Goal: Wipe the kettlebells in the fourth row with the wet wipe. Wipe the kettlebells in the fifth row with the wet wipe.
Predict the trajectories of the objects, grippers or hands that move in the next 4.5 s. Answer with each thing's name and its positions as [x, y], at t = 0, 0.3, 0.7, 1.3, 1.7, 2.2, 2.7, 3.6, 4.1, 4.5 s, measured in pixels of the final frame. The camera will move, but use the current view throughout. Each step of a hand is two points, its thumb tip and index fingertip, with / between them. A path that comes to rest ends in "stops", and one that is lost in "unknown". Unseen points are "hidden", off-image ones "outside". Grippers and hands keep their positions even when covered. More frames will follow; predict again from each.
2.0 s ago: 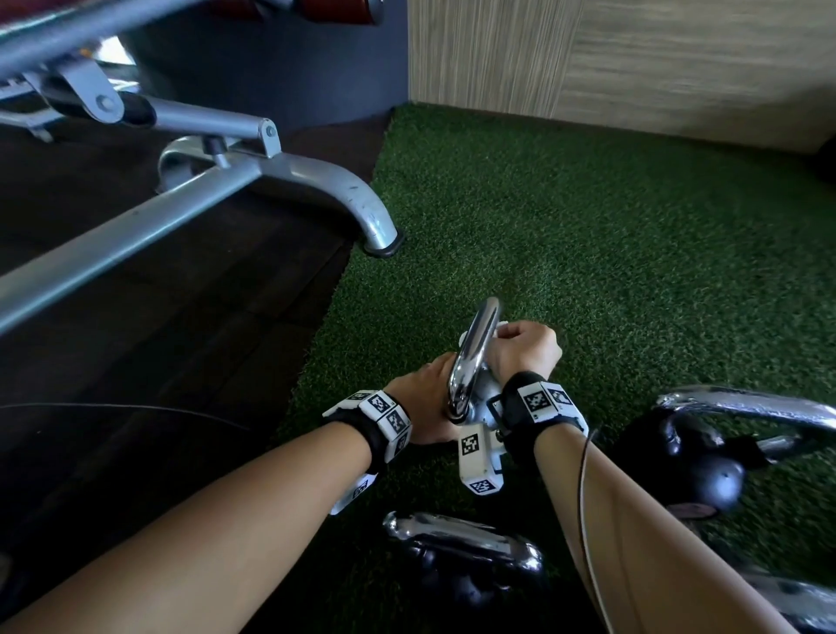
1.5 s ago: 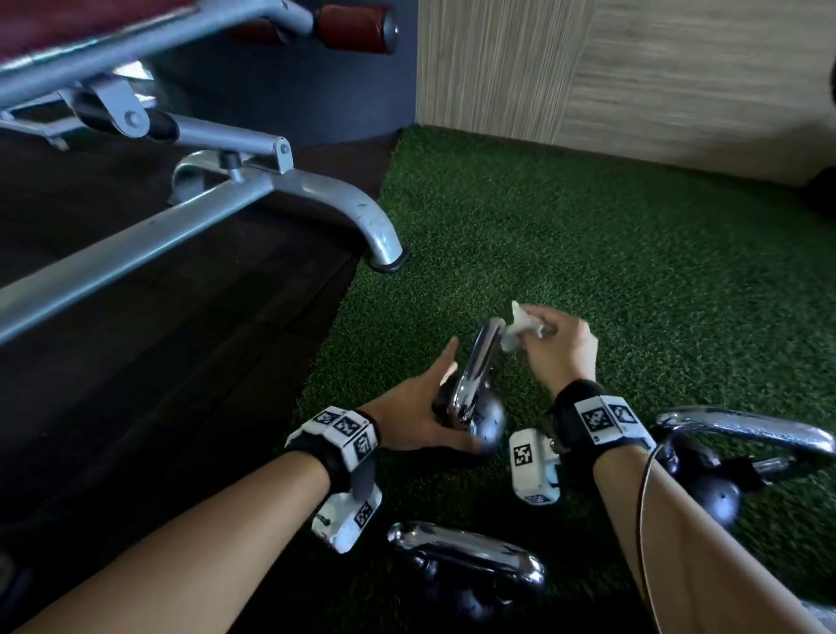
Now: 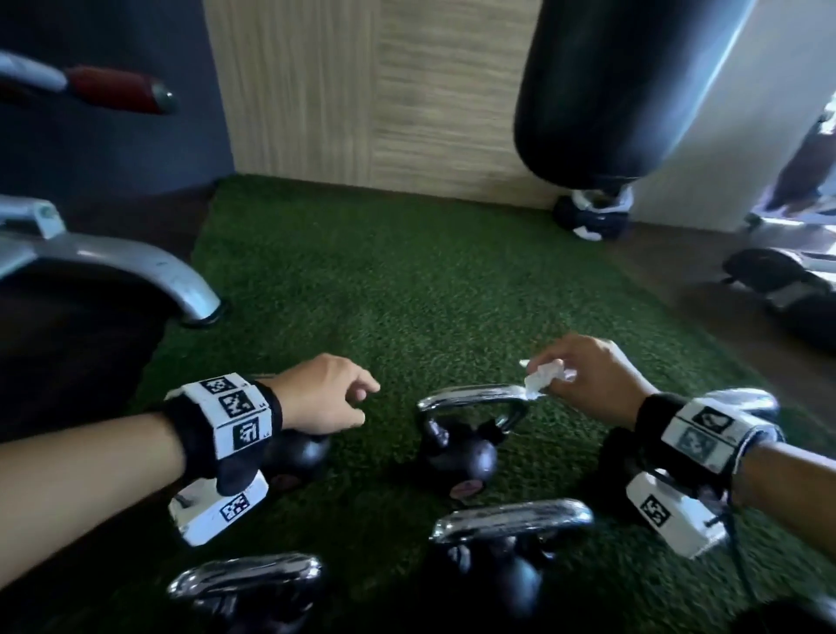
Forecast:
white wet wipe: [545, 375] [553, 391] [546, 391] [500, 373] [492, 396] [538, 421] [523, 427] [543, 368] [505, 366] [484, 391]
small black kettlebell with chrome handle: [464, 442] [464, 442] [464, 442] [465, 442] [463, 443] [465, 443] [463, 442] [482, 445] stops
left hand: [361, 412]/[381, 387] [409, 458]/[384, 436] [461, 437]/[434, 438] [459, 430]/[439, 418] [461, 432]/[432, 426] [460, 433]/[437, 427] [461, 433]/[437, 425] [494, 351]/[493, 367] [510, 357]/[510, 352] [488, 380]/[487, 365]
right hand: [545, 388]/[533, 372] [556, 399]/[555, 383] [555, 399]/[551, 385] [504, 379]/[506, 368] [502, 393]/[493, 387] [539, 408]/[540, 418] [535, 428]/[522, 411] [563, 374]/[560, 359] [516, 367]/[522, 336] [512, 454]/[504, 429]

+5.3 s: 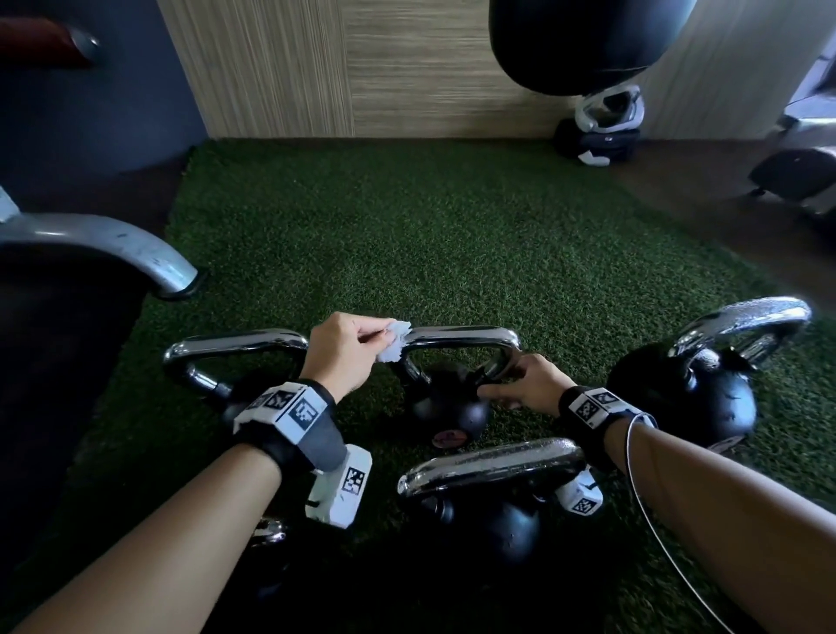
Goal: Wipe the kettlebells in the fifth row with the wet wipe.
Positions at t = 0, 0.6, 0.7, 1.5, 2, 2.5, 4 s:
white wet wipe: [395, 340] [396, 385] [398, 382] [434, 349] [441, 333] [446, 332] [436, 294]
left hand: [390, 331]/[390, 322] [393, 384]/[401, 386] [400, 387]/[406, 386] [426, 355]/[433, 346] [441, 319]/[437, 322] [443, 334]/[441, 324] [438, 296]/[430, 281]
right hand: [477, 390]/[484, 383] [477, 391]/[489, 388] [476, 394]/[488, 388] [475, 389]/[472, 368] [473, 403]/[458, 381] [471, 406]/[457, 379] [477, 311]/[469, 284]

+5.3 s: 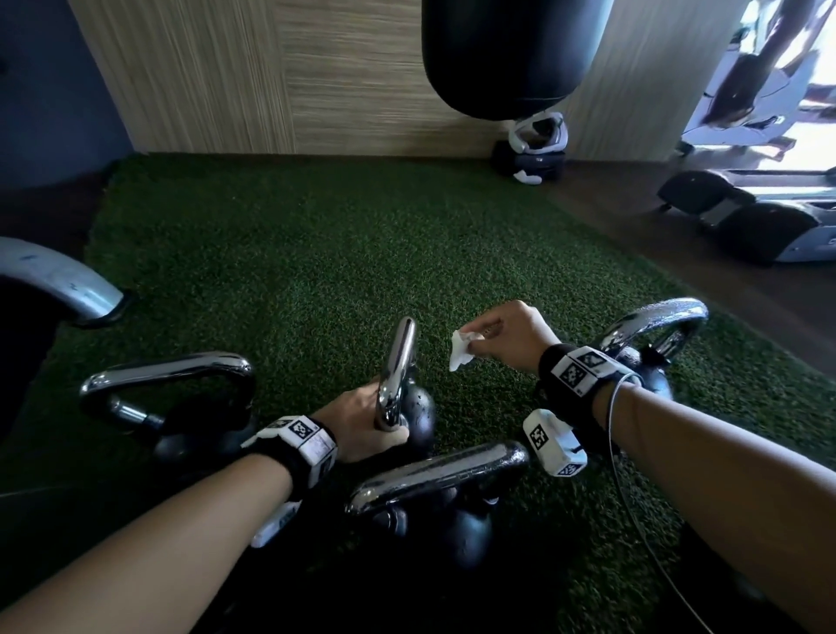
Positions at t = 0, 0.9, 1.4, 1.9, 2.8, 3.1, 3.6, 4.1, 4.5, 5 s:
white wet wipe: [461, 348] [420, 353] [417, 335] [401, 323] [381, 371] [375, 387] [365, 380] [366, 365] [375, 340] [395, 339]
small black kettlebell with chrome handle: [402, 396] [401, 397] [400, 392] [397, 391] [387, 391] [382, 392] [379, 393] [376, 390] [380, 385] [391, 388]
left hand: [403, 430]/[401, 423] [415, 442]/[403, 369] [415, 439]/[401, 376] [414, 429]/[404, 386] [416, 414]/[407, 372] [404, 415]/[403, 395] [396, 425]/[391, 397] [398, 425]/[394, 378] [404, 430]/[383, 425] [419, 422]/[395, 374]
right hand: [465, 350]/[462, 334] [424, 364]/[426, 354] [417, 346]/[415, 340] [403, 327]/[400, 317] [392, 375]/[394, 363] [391, 388]/[385, 378] [374, 378]/[359, 391] [366, 372]/[361, 368] [374, 363]/[380, 348] [399, 346]/[402, 340]

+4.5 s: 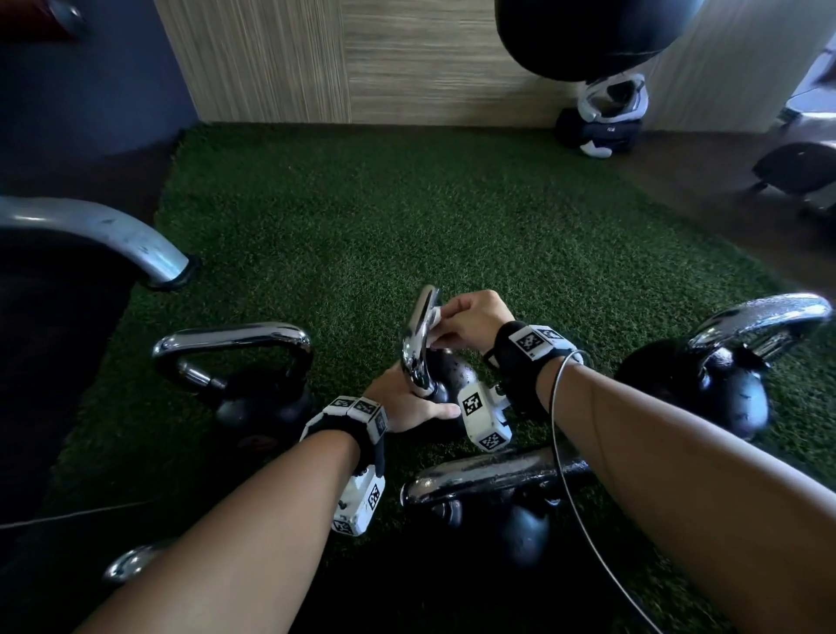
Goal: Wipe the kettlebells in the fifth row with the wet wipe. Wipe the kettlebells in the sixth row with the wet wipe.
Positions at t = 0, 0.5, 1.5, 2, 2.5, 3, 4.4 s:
white wet wipe: [434, 320] [454, 320] [481, 297] [476, 306] [504, 318] [593, 339] [576, 481]
small black kettlebell with chrome handle: [435, 367] [447, 371] [458, 381] [469, 388] [462, 382] [503, 428] [503, 428]
left hand: [459, 415]/[436, 407] [476, 409]/[450, 357] [463, 436]/[443, 362] [479, 409]/[445, 394] [426, 370]/[442, 315] [365, 405]/[387, 366] [487, 569]/[444, 522]
right hand: [431, 344]/[438, 329] [457, 327]/[461, 322] [487, 296]/[475, 290] [475, 322]/[473, 324] [503, 334]/[505, 320] [614, 354]/[596, 317] [577, 465]/[556, 453]

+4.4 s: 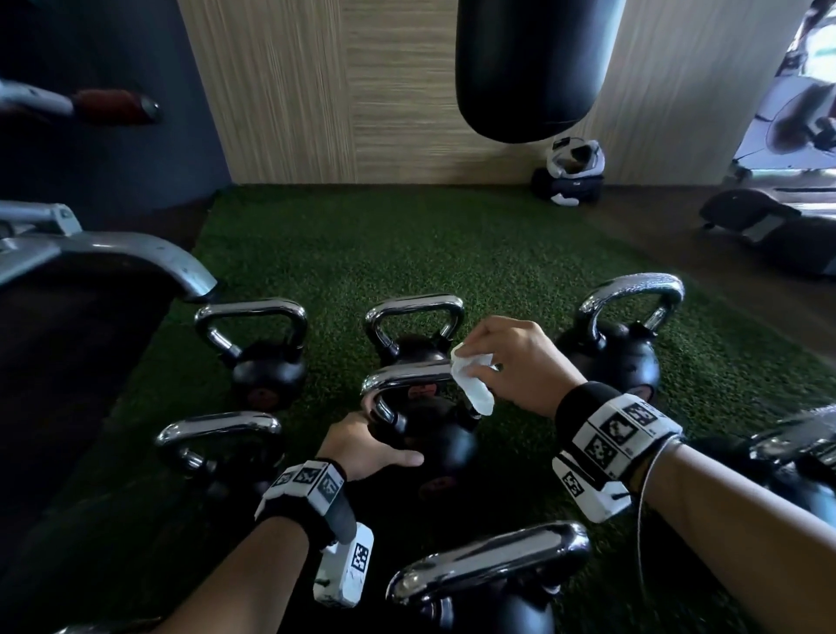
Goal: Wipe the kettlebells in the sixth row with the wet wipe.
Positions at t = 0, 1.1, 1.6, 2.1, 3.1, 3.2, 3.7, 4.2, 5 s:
white wet wipe: [473, 376] [495, 414] [487, 351] [427, 339] [374, 379] [356, 399] [369, 421] [416, 382] [418, 366]
left hand: [422, 458]/[395, 435] [430, 463]/[396, 440] [487, 388]/[472, 326] [423, 342]/[428, 308] [358, 382]/[373, 358] [351, 401]/[378, 399] [387, 420]/[383, 448] [415, 382]/[407, 401] [420, 353]/[431, 349]
right hand: [474, 366]/[459, 358] [499, 410]/[493, 409] [491, 339]/[491, 331] [516, 362]/[514, 343] [459, 425]/[461, 410] [461, 426]/[462, 410] [463, 433]/[462, 405] [467, 456]/[460, 444] [446, 433]/[450, 398]

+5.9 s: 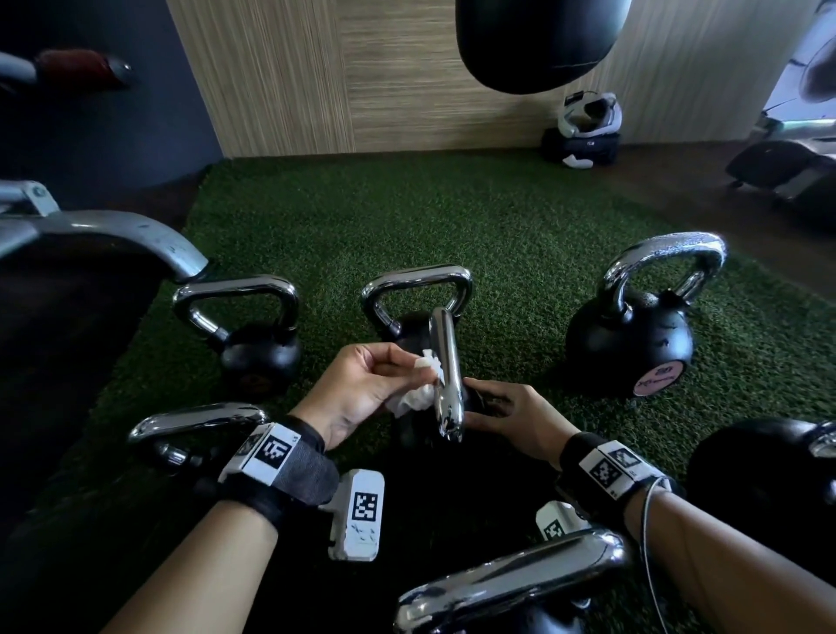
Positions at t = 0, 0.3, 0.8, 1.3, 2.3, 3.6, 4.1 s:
white wet wipe: [417, 387] [422, 428] [412, 454] [417, 293] [464, 354] [459, 325] [445, 370]
left hand: [428, 382]/[419, 374] [429, 430]/[426, 418] [430, 448]/[425, 435] [430, 283]/[408, 289] [459, 451]/[443, 387] [463, 448]/[455, 378] [461, 428]/[463, 356]
right hand: [458, 420]/[459, 382] [460, 422]/[462, 382] [462, 425]/[460, 388] [432, 321]/[429, 273] [458, 359]/[468, 368] [457, 335]/[457, 317] [437, 378]/[453, 362]

